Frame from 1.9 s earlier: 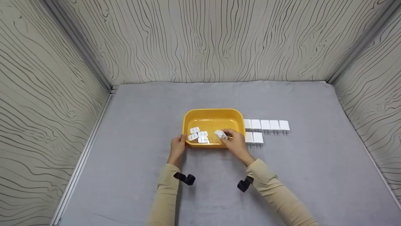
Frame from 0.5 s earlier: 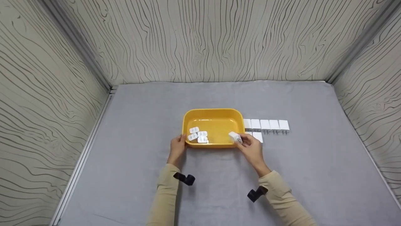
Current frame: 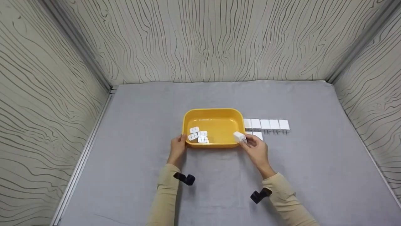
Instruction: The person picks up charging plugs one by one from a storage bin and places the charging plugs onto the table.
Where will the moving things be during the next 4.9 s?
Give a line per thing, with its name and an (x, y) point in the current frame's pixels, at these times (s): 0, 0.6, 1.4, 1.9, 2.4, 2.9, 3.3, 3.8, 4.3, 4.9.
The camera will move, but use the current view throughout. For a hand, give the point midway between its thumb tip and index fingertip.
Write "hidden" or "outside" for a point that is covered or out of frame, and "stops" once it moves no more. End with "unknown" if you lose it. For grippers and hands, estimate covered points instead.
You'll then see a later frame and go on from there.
white charging plug: (239, 137) (244, 137) (260, 141) (268, 141) stops
right hand: (246, 144) (251, 144) (265, 147) (273, 148) (275, 147) (276, 147) (274, 147) (274, 145) (273, 146) (271, 149)

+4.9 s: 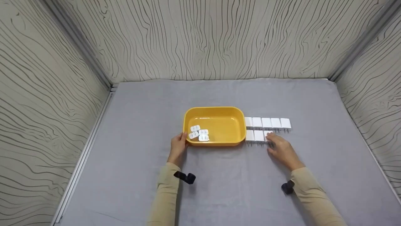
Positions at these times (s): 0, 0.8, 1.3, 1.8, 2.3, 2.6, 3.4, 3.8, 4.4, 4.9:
right hand: (273, 148) (265, 149) (256, 151) (250, 150) (246, 149) (241, 149) (228, 148) (225, 147) (218, 144) (215, 141)

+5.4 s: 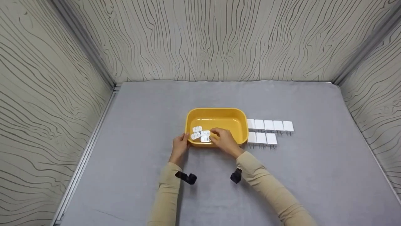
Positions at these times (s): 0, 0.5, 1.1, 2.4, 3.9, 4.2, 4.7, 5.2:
white charging plug: (206, 133) (206, 133) (205, 133) (210, 132) (214, 134) (215, 133) (218, 133) (221, 134)
right hand: (214, 140) (212, 137) (210, 137) (214, 139) (217, 140) (218, 140) (222, 138) (225, 139)

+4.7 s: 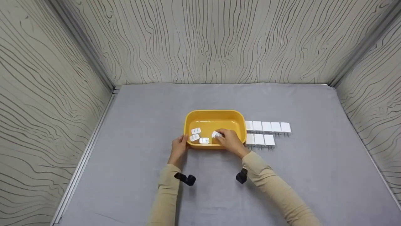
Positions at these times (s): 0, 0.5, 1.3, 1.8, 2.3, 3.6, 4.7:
white charging plug: (216, 135) (220, 135) (227, 136) (233, 137) (239, 138) (261, 144) (279, 145)
right hand: (220, 140) (223, 140) (231, 141) (238, 143) (245, 144) (268, 153) (284, 154)

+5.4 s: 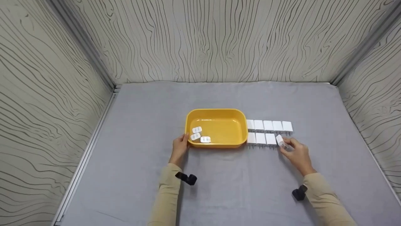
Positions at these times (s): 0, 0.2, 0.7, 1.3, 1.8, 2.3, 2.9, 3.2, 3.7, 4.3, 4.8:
right hand: (287, 150) (287, 149) (287, 147) (286, 147) (285, 149) (282, 150) (277, 152) (275, 152) (267, 153) (255, 156) (248, 156)

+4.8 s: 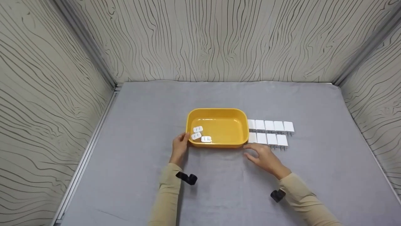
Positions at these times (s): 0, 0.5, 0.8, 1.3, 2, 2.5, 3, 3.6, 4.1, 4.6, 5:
right hand: (249, 156) (243, 155) (240, 153) (235, 150) (226, 145) (222, 144) (219, 144) (216, 143) (213, 143) (211, 144) (210, 145)

